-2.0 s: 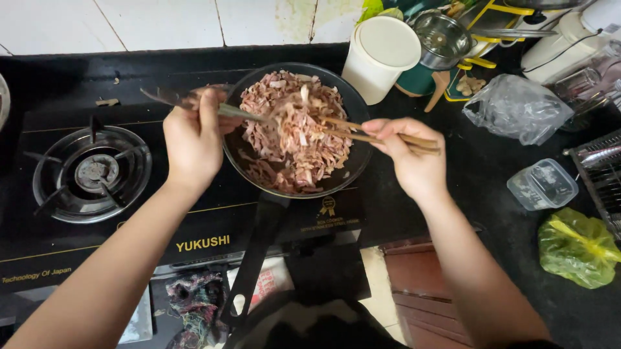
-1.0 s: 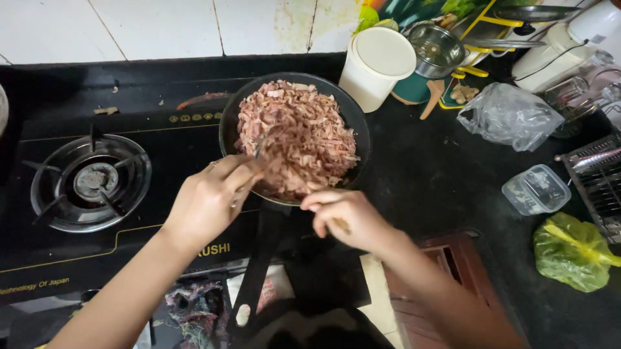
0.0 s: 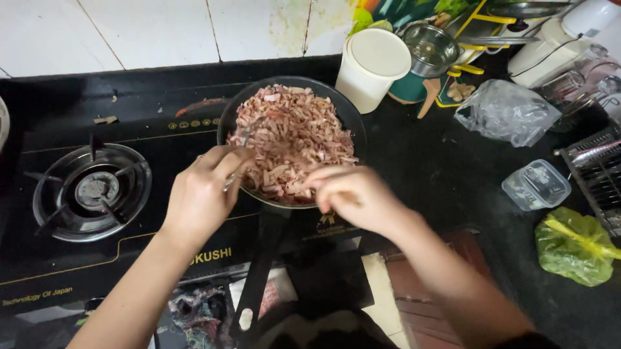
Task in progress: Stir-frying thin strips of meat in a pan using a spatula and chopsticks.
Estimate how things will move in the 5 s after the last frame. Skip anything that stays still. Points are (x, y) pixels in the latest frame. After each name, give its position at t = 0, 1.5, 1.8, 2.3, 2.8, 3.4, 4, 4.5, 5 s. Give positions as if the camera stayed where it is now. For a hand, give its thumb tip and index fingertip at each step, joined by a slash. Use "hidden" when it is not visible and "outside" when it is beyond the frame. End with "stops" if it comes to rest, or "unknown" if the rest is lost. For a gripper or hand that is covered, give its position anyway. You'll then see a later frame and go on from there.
metal slotted spatula: (243, 147) (245, 114) (267, 114) (290, 162) (228, 119) (236, 113) (272, 174) (267, 156) (243, 119)
pair of wooden chopsticks: (322, 181) (377, 124) (367, 117) (315, 121) (387, 110) (344, 116) (321, 171) (343, 143) (374, 146)
pile of thin meat strips: (293, 141) (301, 146) (301, 149) (297, 158) (296, 152) (300, 150) (301, 146) stops
left hand: (246, 166)/(248, 161) (247, 124)/(248, 116) (282, 122)/(275, 119) (287, 186)/(295, 176) (235, 132)/(230, 128) (226, 108)/(232, 120) (265, 201)/(273, 186) (270, 182)/(273, 171) (247, 131)/(251, 122)
right hand: (328, 192)/(327, 212) (379, 119)/(373, 123) (370, 112)/(362, 113) (314, 116)/(310, 123) (388, 101)/(378, 98) (348, 111)/(355, 121) (330, 189)/(333, 197) (342, 155)/(339, 170) (371, 150)/(362, 160)

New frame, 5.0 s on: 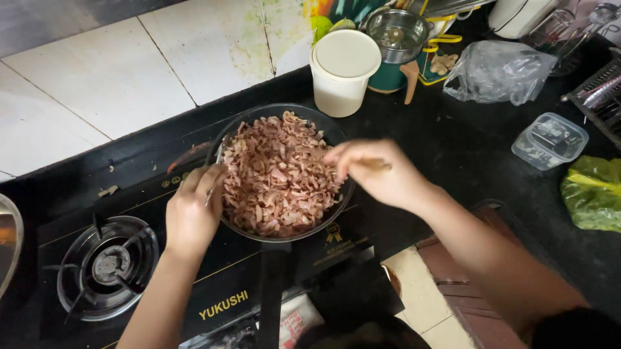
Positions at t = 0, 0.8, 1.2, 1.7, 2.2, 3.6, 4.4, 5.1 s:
metal slotted spatula: (217, 167) (211, 161) (198, 205) (198, 162) (216, 216) (227, 199) (255, 237) (227, 237)
pair of wooden chopsticks: (349, 162) (326, 130) (338, 122) (315, 122) (344, 150) (335, 214) (337, 206) (356, 175)
left hand: (225, 177)/(226, 167) (204, 165)/(213, 166) (192, 225)/(195, 214) (183, 159)/(198, 161) (205, 231)/(220, 226) (233, 203)/(232, 197) (260, 263)/(260, 252) (229, 254)/(236, 246)
right hand: (348, 165)/(340, 180) (330, 115)/(337, 125) (340, 119)/(339, 121) (319, 106)/(325, 106) (345, 145)/(357, 160) (343, 224)/(356, 242) (352, 222)/(354, 234) (360, 180)/(356, 191)

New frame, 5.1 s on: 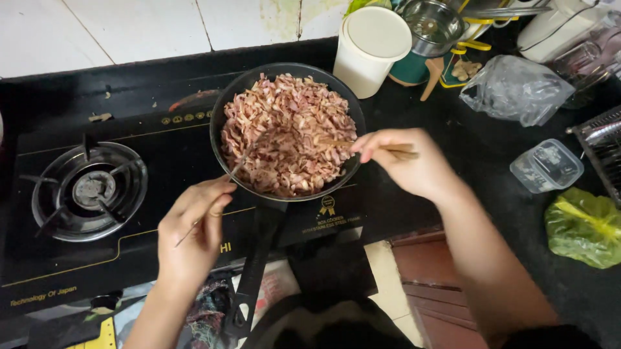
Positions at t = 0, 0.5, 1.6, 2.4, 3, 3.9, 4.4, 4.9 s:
metal slotted spatula: (228, 177) (200, 184) (193, 179) (205, 182) (205, 182) (202, 166) (184, 119) (196, 129)
pair of wooden chopsticks: (367, 146) (349, 150) (319, 141) (347, 124) (316, 138) (380, 125) (397, 130) (353, 119)
pile of thin meat strips: (289, 134) (282, 141) (284, 144) (287, 147) (285, 145) (290, 140) (287, 142) (285, 141)
left hand: (227, 195)/(235, 189) (192, 197)/(203, 192) (184, 191)/(195, 188) (193, 197)/(199, 191) (194, 194)/(205, 191) (193, 176)/(201, 175) (162, 102)/(174, 109) (176, 115)/(198, 124)
right hand: (369, 153)/(364, 161) (348, 147)/(342, 150) (321, 130)/(311, 128) (342, 121)/(335, 120) (310, 132)/(305, 132) (382, 116)/(374, 116) (408, 120)/(400, 117) (349, 112)/(349, 123)

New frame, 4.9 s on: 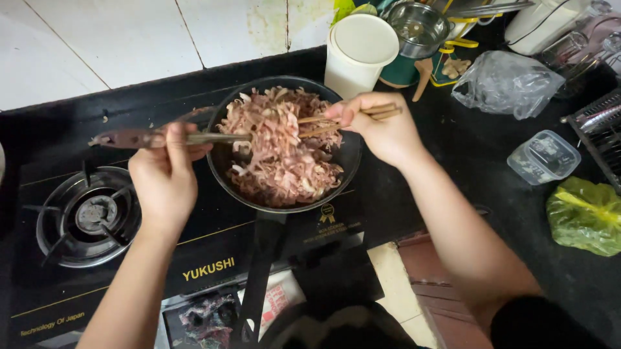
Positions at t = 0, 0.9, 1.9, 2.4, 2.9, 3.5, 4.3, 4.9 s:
metal slotted spatula: (194, 139) (196, 155) (208, 156) (207, 146) (203, 165) (198, 138) (191, 121) (178, 146)
pair of wooden chopsticks: (345, 119) (346, 147) (348, 135) (380, 105) (374, 147) (371, 108) (346, 103) (386, 115)
left hand: (174, 126)/(196, 134) (171, 145)/(192, 151) (191, 146)/(205, 151) (198, 139)/(203, 144) (178, 150)/(189, 161) (196, 128)/(195, 147) (161, 113)/(183, 124) (163, 140)/(170, 145)
right hand: (342, 113)/(342, 123) (346, 132)/(346, 145) (352, 124)/(351, 126) (375, 82)/(371, 80) (383, 130)/(378, 124) (368, 90)/(358, 92) (345, 97)/(339, 99) (391, 94)/(384, 92)

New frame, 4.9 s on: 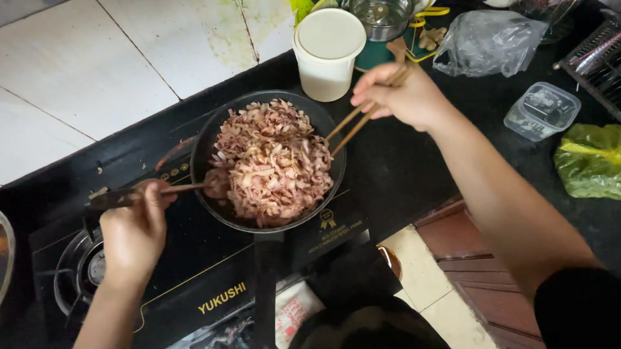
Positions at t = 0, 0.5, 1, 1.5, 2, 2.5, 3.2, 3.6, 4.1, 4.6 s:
metal slotted spatula: (169, 189) (184, 187) (182, 168) (206, 119) (220, 163) (257, 208) (193, 150) (202, 116) (224, 180) (260, 215)
pair of wooden chopsticks: (364, 112) (328, 131) (339, 103) (338, 88) (324, 109) (308, 197) (342, 92) (323, 85) (329, 144) (302, 187)
pile of thin meat strips: (273, 163) (273, 164) (273, 164) (275, 158) (281, 153) (278, 153) (272, 160) (275, 157) (278, 156) (281, 159)
left hand: (153, 187)/(161, 190) (151, 188)/(177, 191) (175, 170)/(180, 173) (206, 111)/(208, 122) (216, 172)/(222, 169) (261, 238)/(263, 220) (193, 147)/(192, 150) (181, 110)/(197, 115) (222, 190)/(227, 187) (269, 250)/(269, 234)
right hand: (363, 91)/(357, 90) (322, 115)/(322, 129) (330, 93)/(325, 87) (341, 71)/(337, 64) (324, 109)/(322, 118) (312, 215)/(323, 220) (345, 79)/(339, 79) (322, 69)/(328, 75) (339, 159)/(340, 169) (312, 194)/(326, 204)

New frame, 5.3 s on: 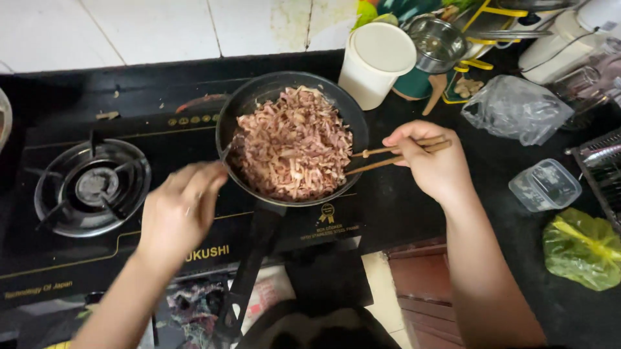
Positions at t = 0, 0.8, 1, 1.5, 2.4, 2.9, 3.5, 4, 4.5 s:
metal slotted spatula: (219, 163) (183, 129) (196, 149) (194, 112) (206, 115) (203, 148) (207, 125) (216, 131) (215, 134)
pair of wooden chopsticks: (396, 153) (386, 176) (368, 179) (358, 144) (396, 144) (374, 175) (367, 143) (391, 149) (395, 128)
pile of thin meat strips: (292, 142) (287, 148) (287, 145) (278, 149) (283, 150) stops
left hand: (219, 179)/(218, 168) (155, 103)/(173, 118) (174, 132)/(194, 143) (184, 95)/(198, 107) (203, 104)/(200, 103) (185, 132)/(201, 141) (184, 108)/(207, 117) (221, 126)/(225, 127) (218, 129)/(207, 133)
right hand: (403, 142)/(391, 143) (398, 170)/(387, 172) (377, 175)/(370, 180) (371, 139)/(359, 141) (405, 119)/(401, 115) (386, 159)/(383, 161) (381, 136)/(379, 142) (393, 143)/(394, 145) (394, 112)/(389, 107)

